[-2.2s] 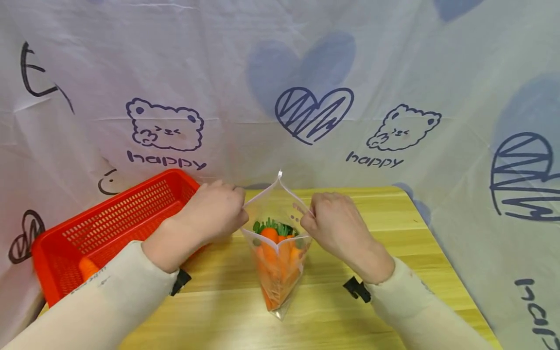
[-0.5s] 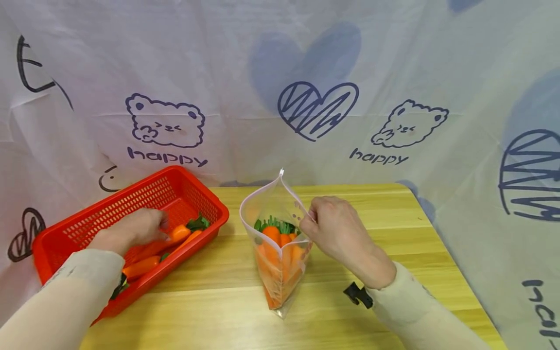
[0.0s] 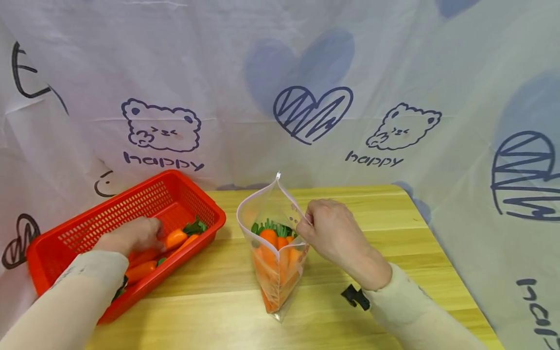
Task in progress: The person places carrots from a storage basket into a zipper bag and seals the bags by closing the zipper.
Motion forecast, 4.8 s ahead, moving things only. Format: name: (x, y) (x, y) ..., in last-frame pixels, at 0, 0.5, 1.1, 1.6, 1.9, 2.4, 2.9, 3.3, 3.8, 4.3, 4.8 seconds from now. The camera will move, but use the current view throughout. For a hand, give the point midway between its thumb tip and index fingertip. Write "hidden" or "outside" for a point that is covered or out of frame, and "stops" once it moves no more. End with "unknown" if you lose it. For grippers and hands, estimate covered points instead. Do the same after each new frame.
orange carrot with green leaves: (160, 246) (160, 244) (154, 237) (155, 219) (154, 215) (158, 209) (174, 207) (203, 212) (227, 233) (259, 230) (272, 246)
left hand: (168, 241) (167, 241) (163, 233) (164, 219) (163, 215) (163, 210) (177, 210) (209, 211) (235, 227) (261, 225) (265, 227)
right hand: (305, 223) (305, 222) (306, 224) (307, 224) (306, 225) (307, 225) (307, 222) (305, 219) (298, 220) (291, 221) (291, 223)

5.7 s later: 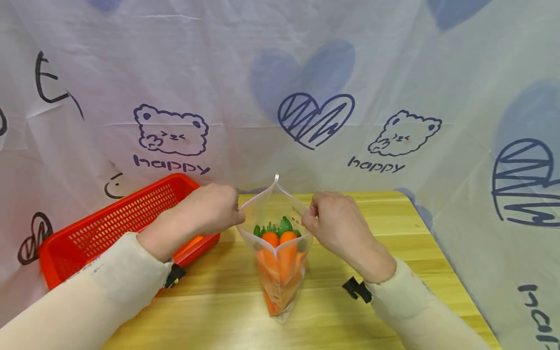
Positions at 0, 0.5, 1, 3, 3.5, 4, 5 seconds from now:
orange carrot with green leaves: hidden hidden hidden (143, 251) (146, 248) (149, 244) (160, 217)
left hand: (233, 216) (236, 210) (230, 210) (153, 244) unknown

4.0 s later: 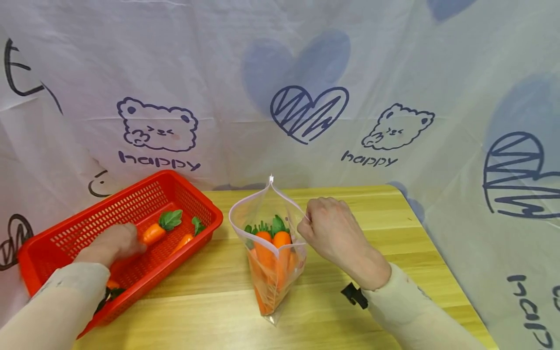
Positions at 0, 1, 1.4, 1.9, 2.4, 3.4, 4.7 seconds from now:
orange carrot with green leaves: (138, 245) (149, 217) (155, 212) (185, 216) (219, 222) (264, 244) (276, 247)
left hand: (146, 241) (159, 212) (162, 213) (189, 218) (228, 222) (264, 232) (229, 212)
right hand: (308, 221) (306, 222) (306, 221) (307, 221) (302, 221) (293, 224) (312, 217)

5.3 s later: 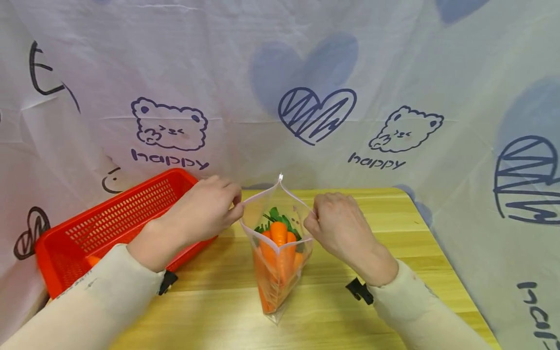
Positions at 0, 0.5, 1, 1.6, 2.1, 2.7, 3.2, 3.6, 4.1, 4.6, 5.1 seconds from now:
orange carrot with green leaves: (189, 240) (189, 240) (189, 240) (186, 242) (165, 240) (165, 236) (161, 216) (165, 209) (173, 207) (191, 207) (220, 209)
left hand: (237, 205) (189, 212) (182, 238) (183, 245) (170, 237) (170, 232) (170, 217) (173, 208) (177, 209) (190, 209) (219, 214)

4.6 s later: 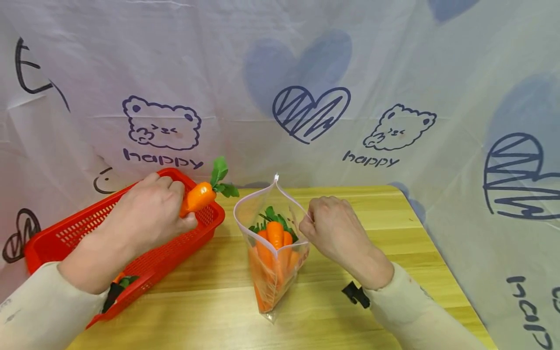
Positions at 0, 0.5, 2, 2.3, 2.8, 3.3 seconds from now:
orange carrot with green leaves: (185, 207) (214, 209) (267, 241) stops
left hand: (184, 209) (213, 214) (276, 237) (260, 222) (229, 219) (233, 208)

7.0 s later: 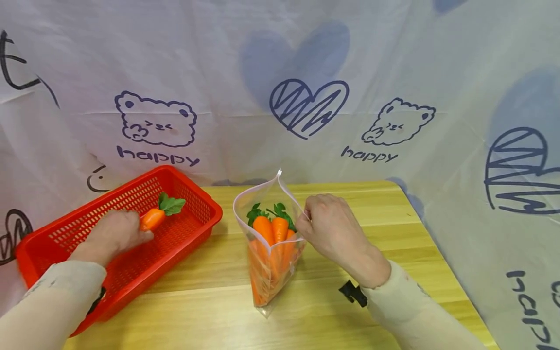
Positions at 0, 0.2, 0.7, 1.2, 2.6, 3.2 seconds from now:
orange carrot with green leaves: (138, 228) (142, 223) (147, 212) (152, 205) (238, 227) (270, 234)
left hand: (150, 232) (151, 225) (157, 210) (160, 204) (246, 223) (272, 222)

